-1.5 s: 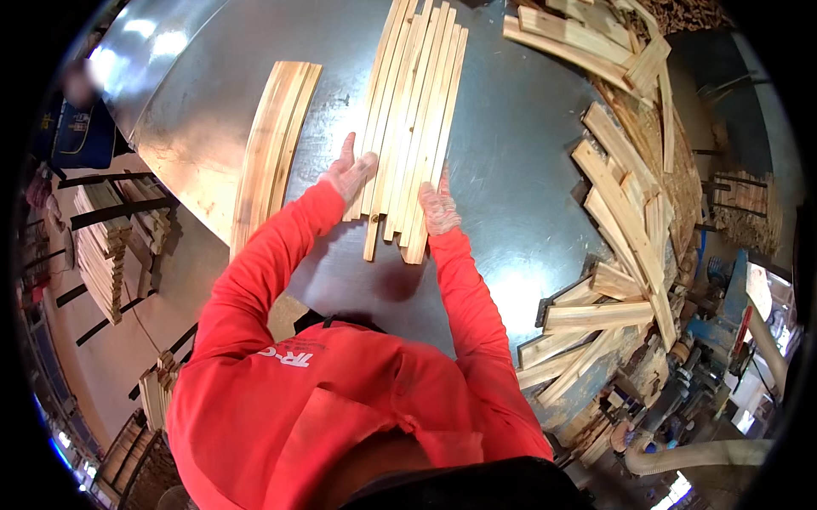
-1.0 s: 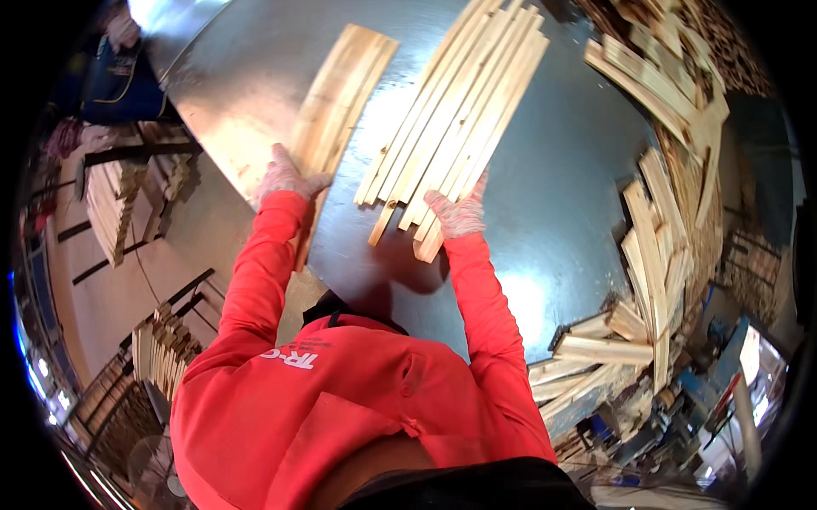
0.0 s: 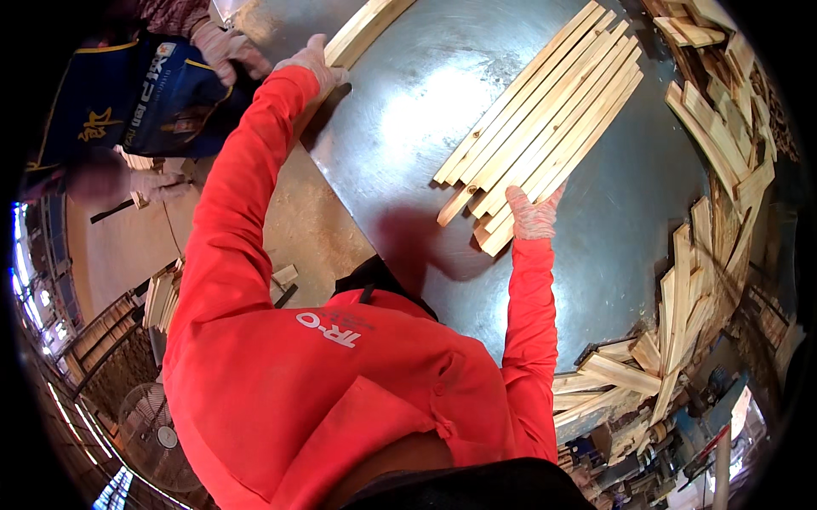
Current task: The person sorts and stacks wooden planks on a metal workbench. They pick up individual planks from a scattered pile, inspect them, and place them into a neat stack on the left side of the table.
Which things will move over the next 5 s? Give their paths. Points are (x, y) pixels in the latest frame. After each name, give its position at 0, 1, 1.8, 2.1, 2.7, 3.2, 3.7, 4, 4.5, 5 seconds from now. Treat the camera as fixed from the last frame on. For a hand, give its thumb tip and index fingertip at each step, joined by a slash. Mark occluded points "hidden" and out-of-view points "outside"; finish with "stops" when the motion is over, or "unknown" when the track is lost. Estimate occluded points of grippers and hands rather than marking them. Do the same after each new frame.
small stack of planks: (342, 54) (510, 97) hidden hidden hidden hidden hidden hidden hidden hidden
large bundle of planks: (543, 121) (455, 108) stops
stack of wooden planks: hidden hidden (592, 290) (573, 284) (552, 293) (529, 274) (528, 248) (543, 266) (554, 285) (568, 283)
long wooden plank: hidden hidden hidden hidden hidden hidden hidden hidden (669, 346) (658, 304)
left hand: (343, 72)/(320, 46) (534, 227)/(540, 177) (608, 284)/(578, 246) (548, 336)/(554, 292) (548, 310)/(544, 286) (540, 274)/(534, 261) (535, 259)/(514, 232) (539, 285)/(532, 263) (547, 301)/(539, 278) (550, 304)/(542, 286)
right hand: (504, 187)/(553, 167) (688, 295)/(702, 306) (575, 322)/(609, 310) (507, 352)/(548, 339) (508, 355)/(537, 341) (492, 329)/(544, 319) (552, 323)/(578, 327) (585, 370)/(588, 394) (570, 356)/(595, 341) (637, 332)/(663, 312)

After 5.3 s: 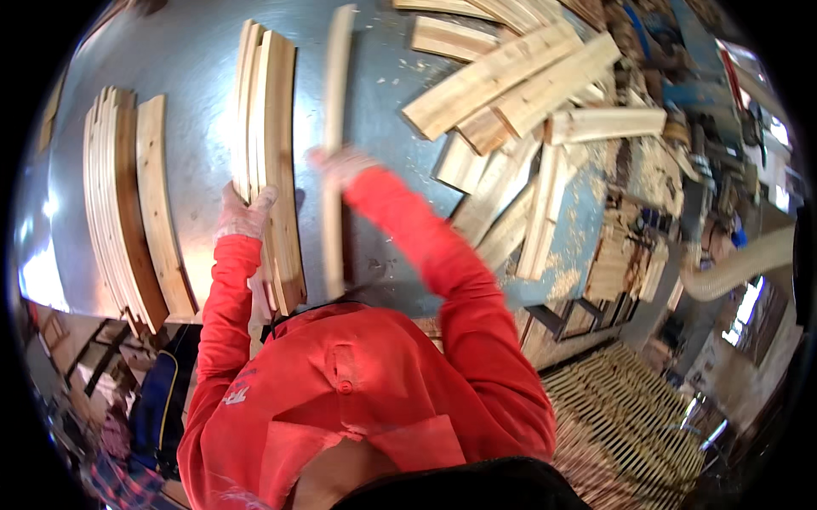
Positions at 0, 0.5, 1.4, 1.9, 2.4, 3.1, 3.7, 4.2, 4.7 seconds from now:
stack of wooden planks: (266, 166) (294, 160) (296, 160) (243, 162) (196, 223) (137, 174) (179, 103) (179, 103) hidden
wooden plank: hidden (615, 136) (592, 115) (296, 127) hidden hidden hidden hidden hidden
bundle of wooden planks: hidden hidden hidden hidden hidden hidden (457, 50) (431, 119) (427, 50)
left hand: (277, 189)/(236, 175) (279, 206)/(225, 172) (293, 211)/(247, 169) (309, 208)/(241, 181) (243, 196)/(230, 162) (202, 211)/(153, 194) (261, 222)/(239, 166) (383, 191)/(382, 159) (393, 105)/(389, 81)
right hand: (312, 155)/(328, 156) (499, 94)/(558, 111) (534, 122)/(579, 153) (314, 231)/(329, 189) (318, 217)/(317, 200) (234, 260)/(220, 226) (440, 72)/(438, 32) (565, 77)/(574, 51) (472, 133)/(468, 119)

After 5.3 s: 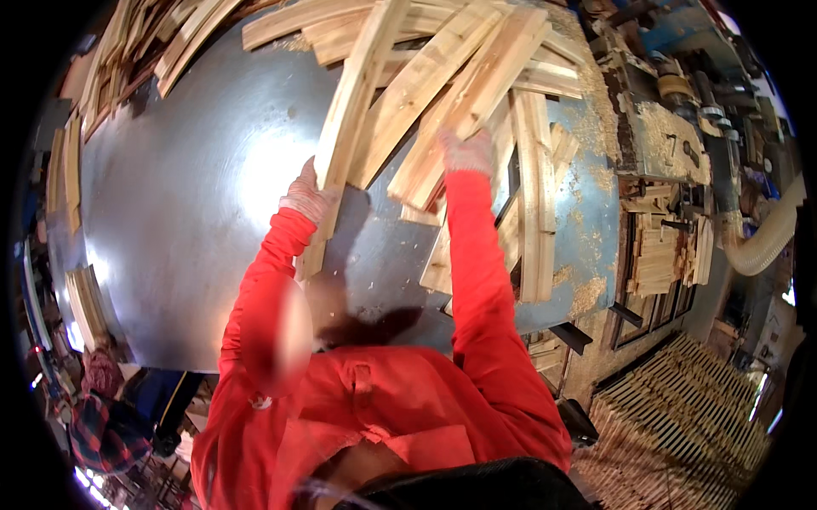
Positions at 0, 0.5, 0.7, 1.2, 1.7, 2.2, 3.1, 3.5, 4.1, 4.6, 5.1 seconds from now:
bundle of wooden planks: (342, 127) (316, 186) (299, 215) (255, 251) (238, 235) (173, 295) hidden hidden hidden hidden hidden
bundle of wooden planks: hidden hidden hidden hidden hidden hidden (387, 75) (312, 246) (280, 252) (180, 283) (176, 291)
wooden plank: (536, 191) (536, 191) (536, 191) (536, 191) (536, 191) (531, 166) (517, 217) (384, 213) hidden hidden hidden
stack of knotty planks: hidden hidden hidden hidden hidden hidden hidden hidden hidden (334, 92) (309, 208)
left hand: (335, 191)/(318, 160) (317, 218)/(317, 203) (299, 239)/(303, 233) (245, 281)/(257, 279) (261, 280)/(218, 272) (194, 343)/(170, 324) (305, 144)/(317, 109) (310, 266)/(316, 258) (286, 285)/(286, 273) (198, 327)/(175, 320) (314, 213)/(309, 212)
right hand: (428, 135)/(463, 125) (341, 244)/(363, 187) (310, 269)/(329, 213) (358, 127)/(397, 117) (283, 291)/(279, 277) (507, 182)/(550, 170) (494, 243)/(541, 229) (366, 177)/(381, 156) (320, 234)/(333, 187) (409, 84)/(385, 42) (419, 133)/(467, 98)

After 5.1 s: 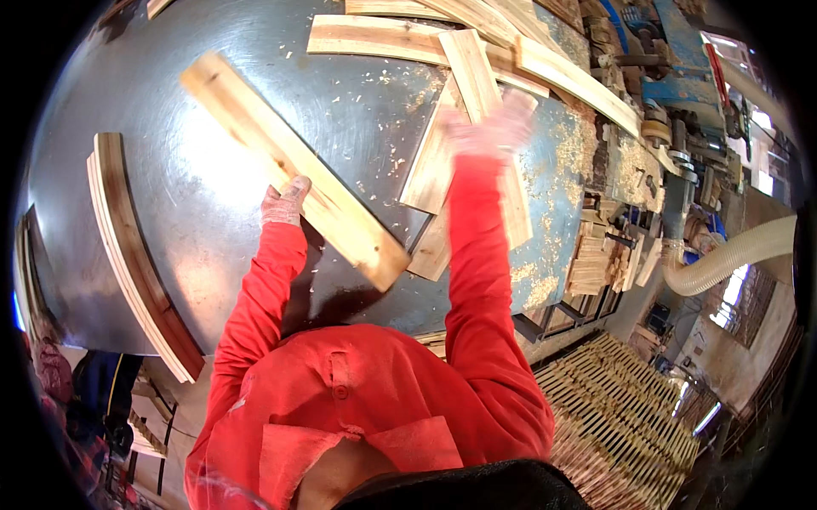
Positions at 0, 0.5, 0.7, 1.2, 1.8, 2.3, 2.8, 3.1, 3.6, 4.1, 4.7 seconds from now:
stack of knotty planks: (296, 172) (324, 166) (310, 169) (296, 168) (281, 168) (131, 229) (128, 257) stops
stack of pale planks: hidden hidden hidden hidden hidden (498, 68) (496, 65) (468, 113) (318, 184) (288, 169) (195, 147)
wooden plank: hidden hidden hidden hidden hidden hidden hidden hidden hidden (445, 39) (367, 92)
left hand: (300, 179)/(289, 176) (323, 185)/(312, 182) (323, 190)/(309, 190) (300, 174)/(290, 170) (295, 167)/(277, 163) (144, 294)/(110, 275) (204, 203)/(159, 171) (395, 189)/(373, 133) (311, 205)/(315, 187) (295, 224)/(294, 212) (200, 223)/(181, 211)
right hand: (433, 119)/(488, 100) (353, 156)/(368, 141) (387, 101)/(392, 41) (424, 95)/(426, 57) (251, 78)/(316, 35) (472, 99)/(501, 69) (505, 84)/(485, 42) (420, 147)/(401, 136) (310, 249)/(347, 180) (328, 191)/(332, 138) (382, 70)/(373, 72)

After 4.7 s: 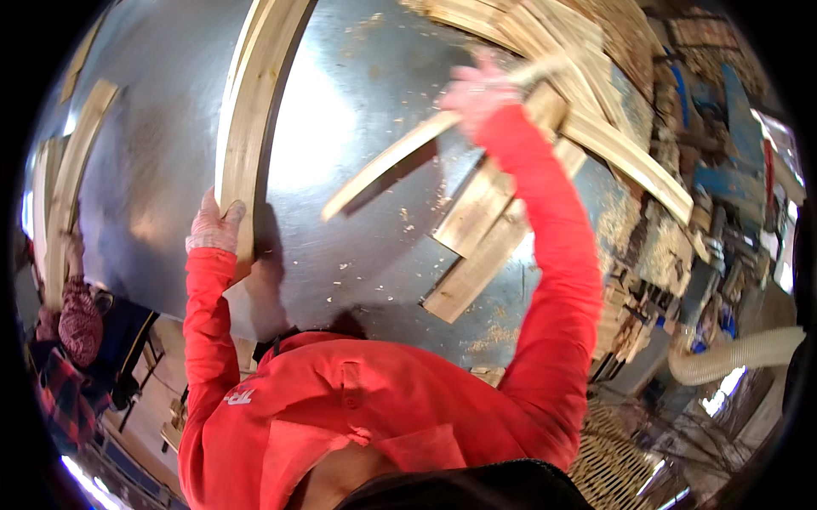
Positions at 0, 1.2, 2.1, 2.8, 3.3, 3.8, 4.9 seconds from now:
stack of pale planks: (253, 127) (303, 143) (277, 148) (161, 167) (94, 149) hidden hidden
bundle of long planks: hidden hidden hidden (485, 81) (394, 103) (381, 121) (399, 105)
left hand: (239, 203)/(222, 184) (291, 203)/(276, 182) (288, 220)/(233, 183) (166, 245)/(130, 216) (335, 197)/(330, 169) (349, 208)/(326, 168) (346, 214)/(330, 175)
right hand: (459, 102)/(449, 100) (323, 175)/(340, 116) (298, 155)/(303, 121) (489, 82)/(475, 46) (553, 138)/(560, 98) (422, 119)/(427, 87) (598, 145)/(596, 120)

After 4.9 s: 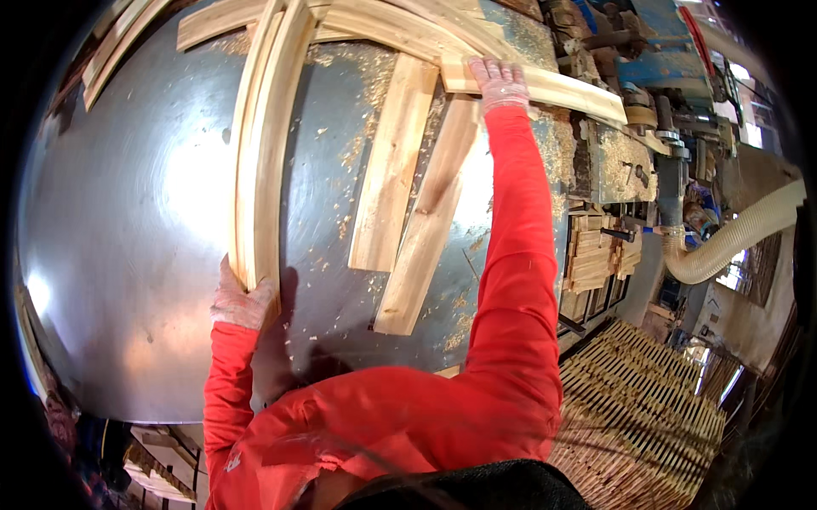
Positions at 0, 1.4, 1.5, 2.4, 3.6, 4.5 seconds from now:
bundle of long planks: (262, 153) (256, 175) (251, 178) (247, 188) (222, 240) (101, 352)
wooden plank: hidden (599, 107) (599, 107) (430, 85) hidden hidden
left hand: (262, 279)/(234, 250) (262, 274)/(229, 242) (256, 280)/(223, 248) (260, 305)/(203, 265) (278, 303)/(217, 263) (144, 402)/(116, 396)
right hand: (486, 85)/(473, 60) (422, 82)/(452, 76) (417, 77)/(435, 79) (422, 73)/(437, 79) (269, 234)/(286, 206) (377, 268)/(433, 244)

